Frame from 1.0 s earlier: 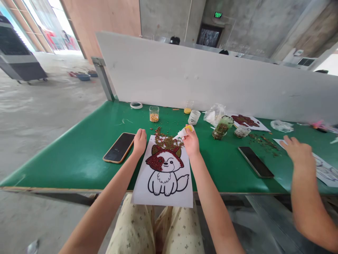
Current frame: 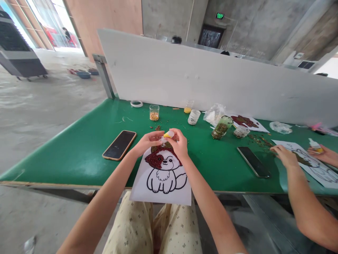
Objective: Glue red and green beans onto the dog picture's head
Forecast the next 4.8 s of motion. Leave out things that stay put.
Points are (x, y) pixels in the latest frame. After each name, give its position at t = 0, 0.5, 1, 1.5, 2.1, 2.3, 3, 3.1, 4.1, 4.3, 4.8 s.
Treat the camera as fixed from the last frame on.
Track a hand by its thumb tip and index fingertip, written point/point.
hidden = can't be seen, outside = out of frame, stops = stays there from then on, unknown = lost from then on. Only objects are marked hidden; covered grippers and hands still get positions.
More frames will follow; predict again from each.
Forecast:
small white glue bottle with yellow label: (168, 135) (160, 136) (161, 139) stops
left hand: (162, 142)/(164, 134) (163, 141)/(164, 137) (164, 142)/(164, 143) (163, 144)/(163, 145) (163, 144)/(162, 146) (163, 144)/(162, 146) (162, 144)/(160, 147) (162, 144)/(160, 147) (162, 144)/(162, 145) stops
right hand: (166, 137)/(169, 130) (164, 138)/(161, 131) (157, 146)/(156, 136) (157, 144)/(155, 140) (157, 144)/(159, 144) stops

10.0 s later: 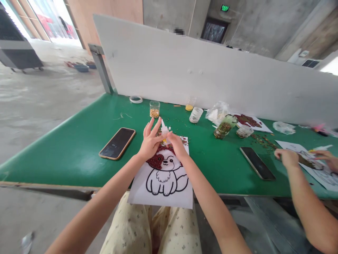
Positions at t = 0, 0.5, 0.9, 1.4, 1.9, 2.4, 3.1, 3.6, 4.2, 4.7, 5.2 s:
small white glue bottle with yellow label: (165, 132) (190, 128) (199, 131) (199, 129) stops
left hand: (159, 137)/(171, 134) (147, 131)/(156, 130) (139, 136)/(144, 135) (143, 137)/(147, 136) (142, 133)/(146, 132) (143, 132)/(147, 132) (144, 132)/(148, 132) (144, 132)/(148, 132) (145, 132)/(149, 132) (150, 133)/(155, 133) (151, 132)/(157, 133)
right hand: (167, 133)/(163, 139) (185, 129)/(186, 127) (197, 134)/(198, 134) (196, 132)/(198, 133) (201, 126)/(202, 129) (184, 129)/(180, 131) (169, 116)/(166, 115) (153, 123)/(148, 125) (169, 136)/(159, 135) (174, 138)/(171, 138) (177, 132)/(177, 131)

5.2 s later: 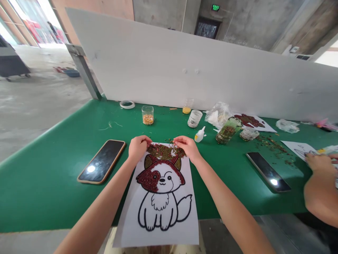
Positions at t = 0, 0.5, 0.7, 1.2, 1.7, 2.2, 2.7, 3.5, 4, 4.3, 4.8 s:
right hand: (175, 142)/(174, 141) (175, 141)/(175, 140) (175, 143)/(175, 141) (177, 144)/(170, 141) (176, 143)/(171, 136) (168, 153)/(164, 138) (158, 166)/(148, 152) (160, 163)/(158, 166) (159, 165)/(158, 170) (158, 166)/(157, 170) (155, 169)/(157, 169)

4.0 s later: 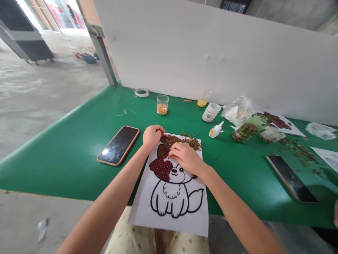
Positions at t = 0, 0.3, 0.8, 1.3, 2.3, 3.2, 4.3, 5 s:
right hand: (172, 155)/(171, 160) (171, 156)/(170, 160) (168, 158)/(169, 158) (166, 157)/(168, 160) (168, 156)/(166, 161) (170, 152)/(169, 156) (187, 140)/(178, 137) (184, 140)/(179, 141)

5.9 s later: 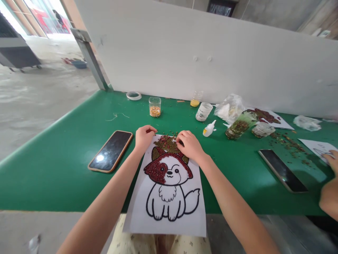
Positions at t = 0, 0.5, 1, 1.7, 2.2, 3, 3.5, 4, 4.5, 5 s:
left hand: (153, 133)/(157, 132) (152, 134)/(157, 132) (153, 134)/(157, 133) (153, 134)/(157, 133) (153, 134)/(157, 133) (153, 134)/(157, 133) (153, 134)/(158, 133) (155, 134)/(160, 133) (179, 143)/(177, 140) (178, 143)/(175, 139)
right hand: (179, 143)/(177, 144) (179, 140)/(178, 142) (177, 142)/(177, 144) (166, 158)/(166, 161) (168, 158)/(168, 161) (170, 155)/(169, 160) (172, 151)/(170, 158) (182, 136)/(181, 143) (179, 134)/(177, 139) (176, 135)/(175, 140)

